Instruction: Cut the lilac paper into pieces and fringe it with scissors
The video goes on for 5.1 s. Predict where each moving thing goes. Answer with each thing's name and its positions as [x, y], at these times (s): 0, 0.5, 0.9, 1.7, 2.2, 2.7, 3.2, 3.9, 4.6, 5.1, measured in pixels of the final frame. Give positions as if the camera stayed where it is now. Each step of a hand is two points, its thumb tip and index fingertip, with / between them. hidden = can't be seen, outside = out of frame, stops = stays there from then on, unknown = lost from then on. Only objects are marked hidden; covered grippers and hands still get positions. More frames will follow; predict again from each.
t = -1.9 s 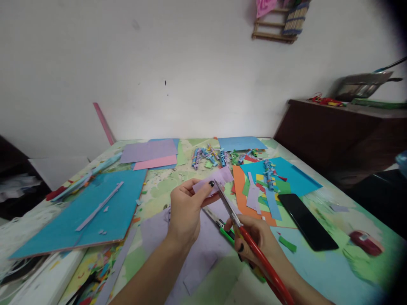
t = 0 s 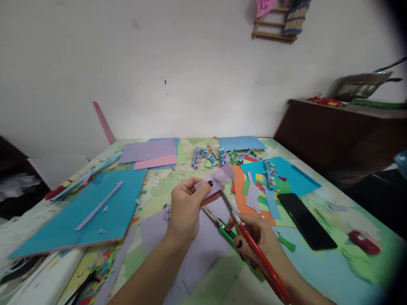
scissors with red and yellow handles: [243, 228] [243, 227] [243, 238] [256, 267] [263, 275] [268, 304] [256, 291] outside outside outside
fringed lilac paper piece: [217, 179] [217, 179] [209, 181] outside outside stops
small lilac paper strip: hidden hidden hidden hidden [198, 271] [197, 257] [199, 260] [193, 265] [202, 278] [201, 282]
left hand: [215, 180]/[210, 185] [215, 181]/[210, 185] [205, 178]/[200, 182] [202, 265]/[194, 258] [209, 274]/[193, 264] [201, 267]/[193, 253] [200, 276]/[199, 266] [200, 276]/[197, 254] [204, 285]/[200, 275] [206, 289]/[199, 280]
right hand: [227, 242]/[228, 234] [228, 240]/[228, 233] [238, 250]/[225, 240] [249, 272]/[236, 259] [254, 283]/[243, 257] outside/[248, 299] outside/[228, 272] outside/[235, 296] outside outside

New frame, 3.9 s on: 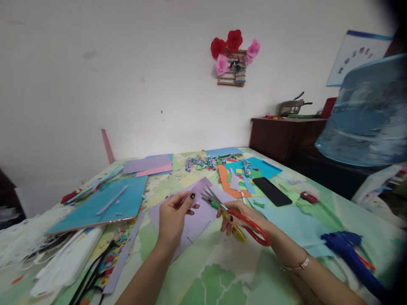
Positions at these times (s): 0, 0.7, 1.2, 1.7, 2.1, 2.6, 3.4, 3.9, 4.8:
scissors with red and yellow handles: [234, 214] [232, 223] [229, 223] stops
left hand: [198, 193]/[195, 193] [200, 197]/[198, 200] stops
right hand: [229, 222]/[221, 219] [232, 232]/[224, 232] [227, 232]/[220, 229] [226, 235]/[218, 231] [224, 233]/[217, 229] stops

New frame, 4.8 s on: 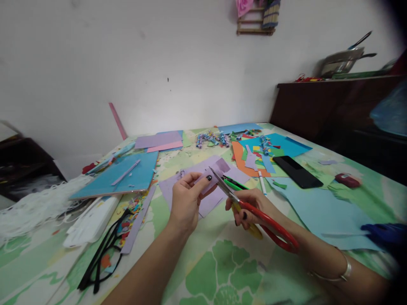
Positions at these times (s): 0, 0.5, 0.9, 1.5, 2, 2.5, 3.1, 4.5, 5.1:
scissors with red and yellow handles: [243, 206] [242, 206] [241, 205] [240, 207] [241, 206] [244, 209] [245, 210] [238, 218] [237, 217]
small lilac paper strip: [209, 176] [209, 175] [208, 174] [208, 178] [208, 177] [205, 176] [206, 178] [202, 187] [201, 187]
left hand: [212, 176]/[206, 178] [212, 175]/[205, 177] [211, 175]/[205, 178] [210, 175]/[204, 177] [211, 176]/[204, 177] [207, 175]/[201, 176] [209, 176]/[203, 177] [203, 184]/[199, 187] [203, 185]/[198, 187]
right hand: [237, 218]/[230, 212] [233, 217]/[229, 211] [235, 217]/[231, 214] [231, 217]/[229, 215] [235, 219]/[230, 215] [242, 218]/[228, 213] [241, 226]/[230, 215] [239, 235]/[227, 223] [234, 237]/[228, 224]

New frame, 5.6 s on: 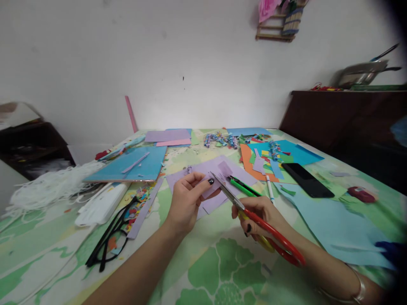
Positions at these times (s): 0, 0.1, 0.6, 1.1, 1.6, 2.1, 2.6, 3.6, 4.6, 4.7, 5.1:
right hand: [239, 230]/[237, 221] [238, 229]/[237, 222] [237, 230]/[237, 222] [244, 229]/[234, 220] [252, 231]/[235, 221] [238, 230]/[236, 221] [237, 228]/[237, 222] [247, 231]/[233, 221] [236, 228]/[235, 221] [235, 226]/[235, 221] [233, 226]/[235, 222]

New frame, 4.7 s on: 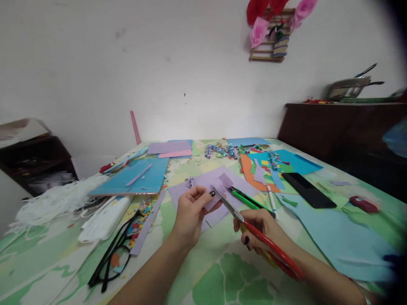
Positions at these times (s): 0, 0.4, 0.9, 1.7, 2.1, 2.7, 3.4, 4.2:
right hand: [238, 240]/[238, 235] [237, 239]/[238, 235] [250, 241]/[238, 235] [246, 243]/[240, 234] [242, 244]/[240, 236] [249, 243]/[237, 235] [248, 245]/[238, 236] [240, 245]/[241, 238]

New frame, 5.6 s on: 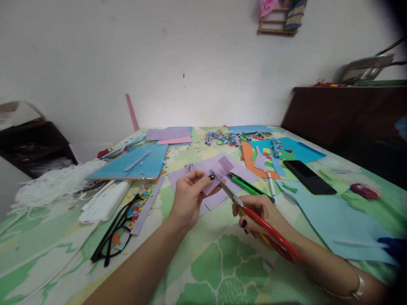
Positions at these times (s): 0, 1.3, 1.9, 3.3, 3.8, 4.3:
right hand: [234, 223]/[239, 222] [247, 227]/[236, 219] [247, 227]/[236, 219] [234, 223]/[238, 220] stops

